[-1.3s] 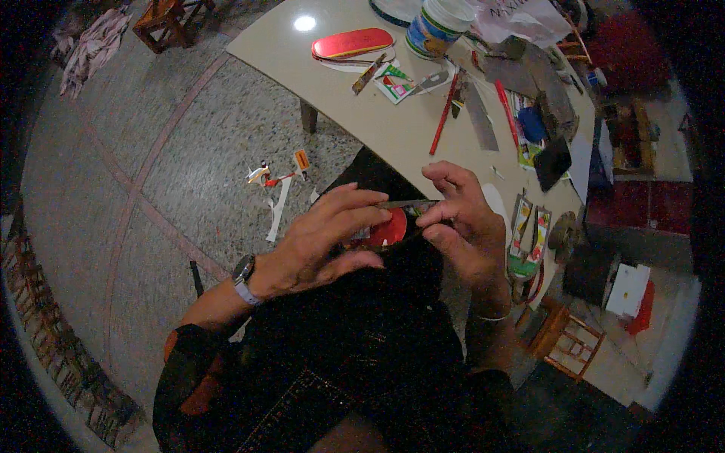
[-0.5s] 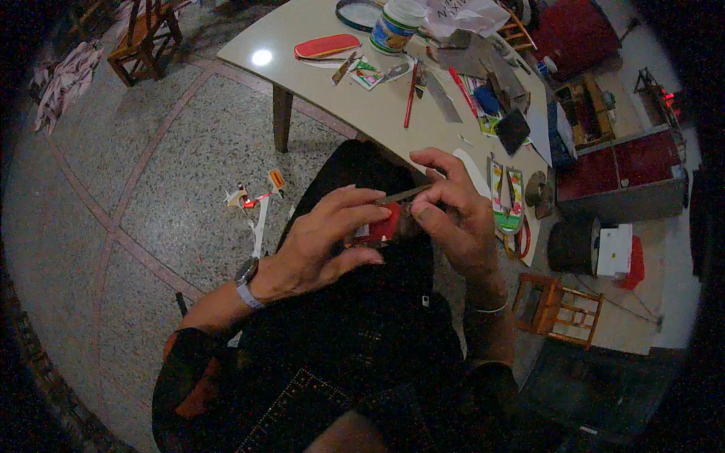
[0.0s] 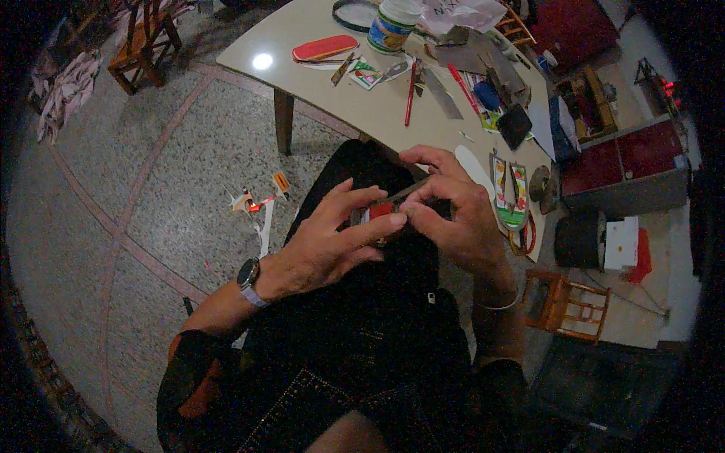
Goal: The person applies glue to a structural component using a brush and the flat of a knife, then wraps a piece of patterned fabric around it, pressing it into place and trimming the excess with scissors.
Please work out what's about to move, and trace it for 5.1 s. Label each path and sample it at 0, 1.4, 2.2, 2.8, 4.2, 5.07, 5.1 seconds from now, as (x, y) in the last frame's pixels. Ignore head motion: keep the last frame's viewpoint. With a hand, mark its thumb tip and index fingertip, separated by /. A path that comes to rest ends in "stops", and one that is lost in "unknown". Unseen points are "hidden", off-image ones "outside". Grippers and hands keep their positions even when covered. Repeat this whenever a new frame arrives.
small shoe piece covered in camouflage fabric: (389, 213) (385, 212) (371, 223) (374, 224) (373, 231) stops
left hand: (374, 256)/(400, 219) (366, 255)/(380, 209) (363, 255)/(362, 195) (361, 242)/(361, 190) (365, 220)/(357, 169) (364, 222)/(364, 181) (365, 222)/(363, 180)
right hand: (416, 208)/(415, 204) (422, 191)/(414, 169) (387, 196)/(379, 183) (388, 193)/(381, 180) (389, 192)/(381, 180) (393, 193)/(388, 178) (393, 194)/(388, 177)

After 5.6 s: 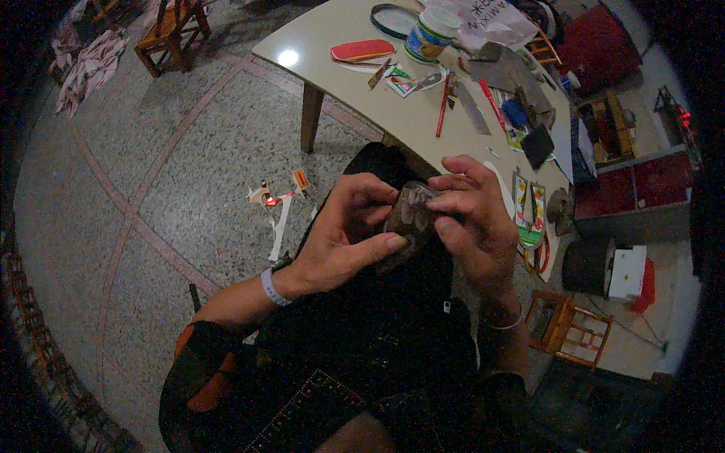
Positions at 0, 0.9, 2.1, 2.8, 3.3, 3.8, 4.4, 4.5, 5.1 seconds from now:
left hand: (398, 245)/(388, 186) (405, 254)/(414, 210) (401, 260)/(407, 218) (402, 264)/(408, 220) (402, 263)/(407, 215) (400, 261)/(406, 212) (396, 255)/(402, 209) (394, 253)/(401, 208) (397, 248)/(401, 204)
right hand: (443, 221)/(439, 198) (428, 214)/(431, 210) (421, 214)/(430, 212) (424, 205)/(437, 155) (423, 207)/(439, 155) (426, 206)/(438, 158) (425, 214)/(437, 168) (424, 214)/(437, 168) (413, 230)/(428, 174)

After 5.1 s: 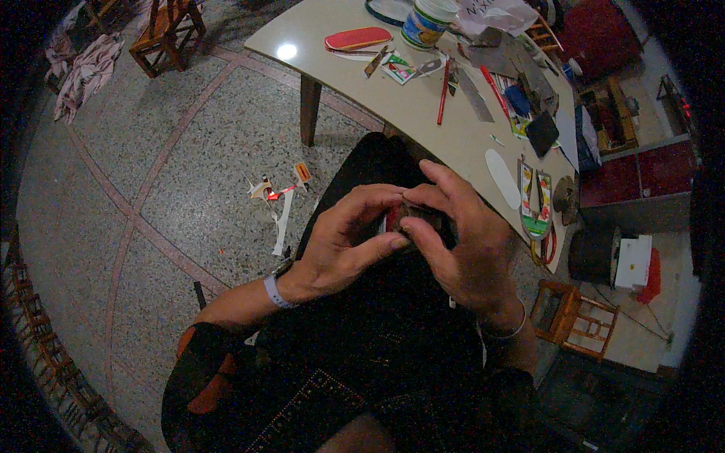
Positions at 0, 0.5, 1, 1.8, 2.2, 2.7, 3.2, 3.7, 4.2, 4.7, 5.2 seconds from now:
small shoe piece covered in camouflage fabric: (401, 222) (400, 248) (398, 250) (414, 236) (422, 238) (424, 237) (422, 237) (419, 241) stops
left hand: (399, 242)/(401, 196) (402, 232)/(404, 186) (399, 229)/(406, 195) (402, 198)/(413, 183) (409, 204)/(418, 185) (413, 208)/(420, 186) (410, 208)/(419, 186) (409, 213)/(415, 192) (410, 214)/(420, 195) (408, 209)/(419, 192) (405, 204)/(415, 190)
right hand: (415, 222)/(429, 163) (415, 220)/(425, 166) (416, 216)/(416, 169) (453, 217)/(463, 199) (460, 214)/(467, 205) (458, 220)/(463, 211) (455, 219)/(461, 211) (452, 214)/(461, 207) (450, 217)/(450, 206) (453, 216)/(455, 209) (447, 218)/(468, 195)

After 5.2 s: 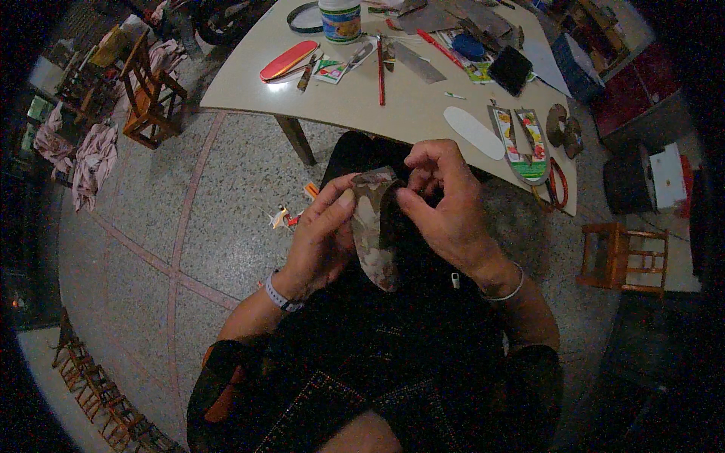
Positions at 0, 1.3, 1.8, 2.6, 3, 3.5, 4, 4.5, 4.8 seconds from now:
small shoe piece covered in camouflage fabric: (375, 228) (380, 231) (379, 235) (380, 218) (383, 202) (391, 177) (393, 170) (386, 169) (382, 174)
scissors with red and yellow handles: (552, 185) (552, 185) (552, 185) (552, 185) (552, 185) (548, 192) (544, 200) (586, 161) (468, 163)
left hand: (348, 195)/(366, 177) (348, 198)/(363, 180) (350, 197)/(365, 180) (351, 181)/(365, 170) (360, 162)/(371, 162) (369, 142)/(380, 149) (371, 139)/(380, 148) (366, 152)/(375, 161) (366, 150)/(374, 160)
right hand: (402, 194)/(410, 164) (404, 193)/(406, 181) (407, 191)/(400, 182) (397, 175)/(394, 169) (401, 166)/(398, 160) (532, 183)/(536, 169) (554, 200)/(556, 189) (568, 176)/(578, 148) (494, 210)/(478, 169)

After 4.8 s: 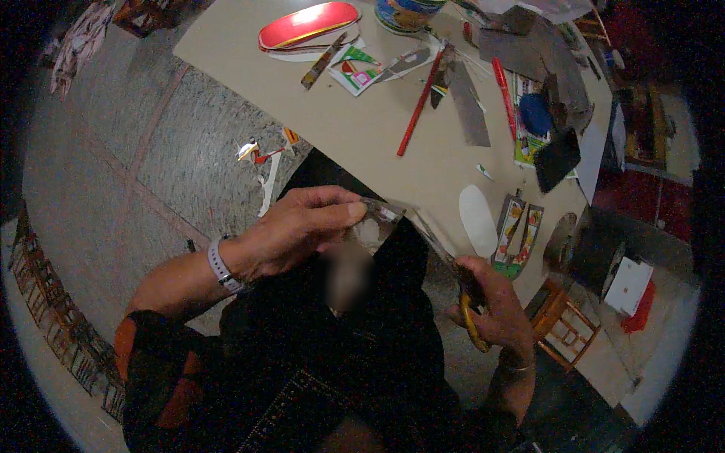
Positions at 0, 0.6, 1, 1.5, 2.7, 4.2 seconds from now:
small shoe piece covered in camouflage fabric: (361, 242) (352, 248) (352, 247) (349, 253) (343, 258) (345, 259)
scissors with red and yellow handles: (453, 265) (437, 253) (439, 254) (441, 256) (443, 261) (424, 249)
left hand: (356, 209)/(361, 212) (353, 213)/(360, 213) (356, 212)/(359, 214) (354, 214)/(359, 214) (346, 219)/(353, 215) (349, 224)/(356, 221)
right hand: (448, 316)/(461, 264) (444, 297)/(446, 247) (447, 294)/(452, 249) (449, 292)/(451, 254) (461, 304)/(453, 254) (447, 291)/(441, 246)

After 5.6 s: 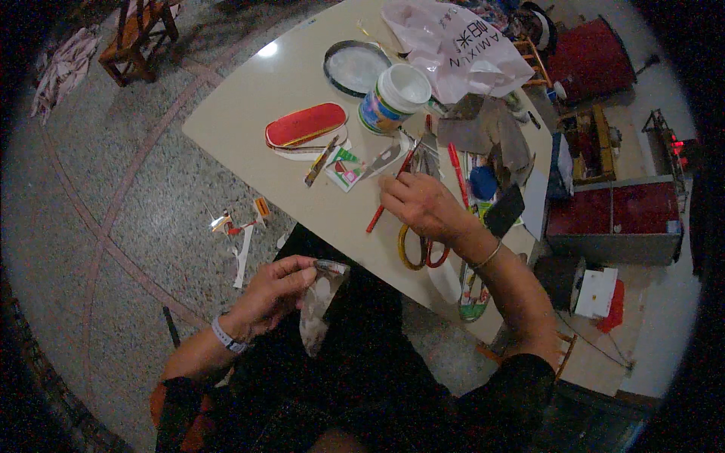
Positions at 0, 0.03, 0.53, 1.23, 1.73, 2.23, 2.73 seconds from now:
small shoe piece covered in camouflage fabric: (321, 300) (321, 300) (317, 293) (318, 290) (323, 282) stops
red-handled glue brush: (391, 191) (391, 190) (504, 101) (489, 87) (498, 99) (408, 203) (394, 205)
left hand: (310, 272)/(318, 267) (310, 271)/(317, 267) (307, 263)/(317, 258) (302, 261)/(315, 256) (306, 250)/(319, 250) (308, 250)/(321, 248) (310, 245)/(324, 249)
right hand: (397, 207)/(388, 195) (397, 208)/(388, 195) (524, 106)/(508, 94) (507, 84)/(492, 78) (517, 97)/(501, 87) (442, 197)/(426, 192) (406, 202)/(391, 198)

